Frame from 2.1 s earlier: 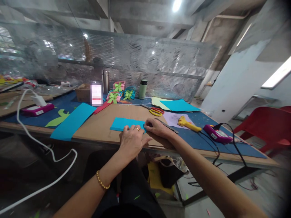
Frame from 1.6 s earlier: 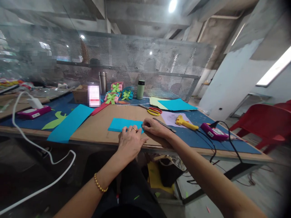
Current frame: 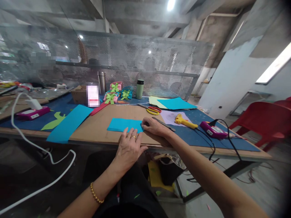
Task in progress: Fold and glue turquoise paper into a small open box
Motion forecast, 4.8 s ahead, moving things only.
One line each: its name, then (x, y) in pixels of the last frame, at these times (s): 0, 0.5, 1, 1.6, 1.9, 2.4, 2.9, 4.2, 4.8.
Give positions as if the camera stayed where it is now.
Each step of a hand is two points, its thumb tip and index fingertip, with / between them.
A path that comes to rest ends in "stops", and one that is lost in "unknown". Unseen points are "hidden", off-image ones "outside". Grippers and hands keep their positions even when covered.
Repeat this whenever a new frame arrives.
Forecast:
right hand: (144, 126)/(143, 126) (144, 126)/(143, 127) (141, 126)/(142, 126) (141, 126)/(143, 127) (141, 126)/(143, 127) (141, 126)/(143, 127) (141, 126)/(142, 127) (147, 123)/(145, 124) (152, 131)/(147, 130)

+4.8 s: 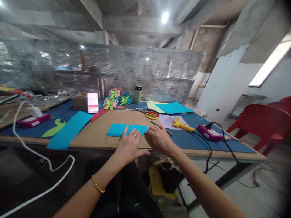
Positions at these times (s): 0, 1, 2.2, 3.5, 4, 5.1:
left hand: (150, 153)/(143, 134) (142, 132)/(139, 135) (138, 140)/(137, 134) (138, 137)/(138, 135) (138, 137)/(138, 135) (136, 138)/(141, 137)
right hand: (150, 135)/(145, 135) (146, 137)/(145, 138) (149, 134)/(144, 135) (149, 127)/(148, 127) (146, 129)/(146, 129) (143, 132)/(143, 132)

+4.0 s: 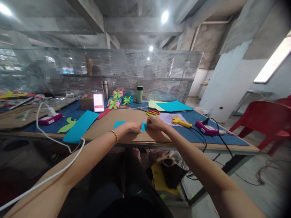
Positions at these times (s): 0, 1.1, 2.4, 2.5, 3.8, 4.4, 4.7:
left hand: (140, 132)/(140, 130) (138, 132)/(142, 132) (142, 133)/(142, 133) (142, 134)/(143, 134) (147, 148)/(145, 133) (126, 139)/(124, 131) (126, 146)/(125, 133)
right hand: (148, 126)/(147, 126) (145, 128)/(144, 128) (146, 128)/(145, 128) (146, 127)/(145, 128) (150, 129)/(148, 129) (136, 147)/(140, 136) (139, 145)/(143, 130)

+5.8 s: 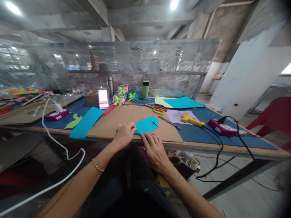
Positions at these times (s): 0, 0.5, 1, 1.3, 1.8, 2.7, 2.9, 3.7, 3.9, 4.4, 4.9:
left hand: (136, 128)/(136, 132) (136, 127)/(137, 131) (136, 128)/(136, 130) (136, 128)/(136, 129) (136, 128)/(136, 128) (138, 141)/(139, 133) (136, 143)/(138, 132) (136, 143)/(139, 133) (136, 144)/(138, 133) (136, 144)/(138, 133) (138, 135)/(137, 136)

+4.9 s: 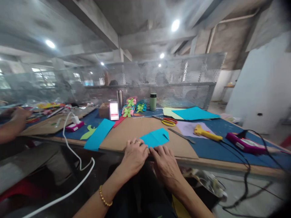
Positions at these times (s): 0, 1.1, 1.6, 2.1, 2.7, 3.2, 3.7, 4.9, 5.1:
right hand: (154, 158)/(150, 149) (159, 158)/(153, 146) (160, 158)/(152, 145) (158, 158)/(152, 147) (157, 158)/(151, 153) (156, 158)/(151, 153) (156, 158)/(151, 153) (157, 158)/(154, 156) (157, 159)/(154, 156)

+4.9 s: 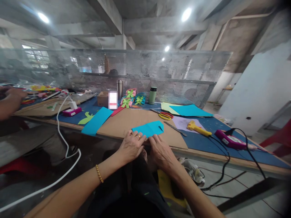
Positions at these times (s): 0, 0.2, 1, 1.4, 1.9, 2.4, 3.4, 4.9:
left hand: (144, 146)/(146, 139) (143, 145)/(147, 138) (140, 146)/(142, 136) (142, 147)/(143, 135) (148, 149)/(146, 135) (142, 137)/(136, 128) (146, 141)/(142, 128) (143, 145)/(138, 129)
right hand: (151, 147)/(149, 145) (152, 147)/(149, 145) (149, 146)/(147, 141) (148, 146)/(146, 142) (160, 137)/(159, 133) (149, 140)/(153, 137) (151, 137)/(152, 135) (147, 145)/(151, 132)

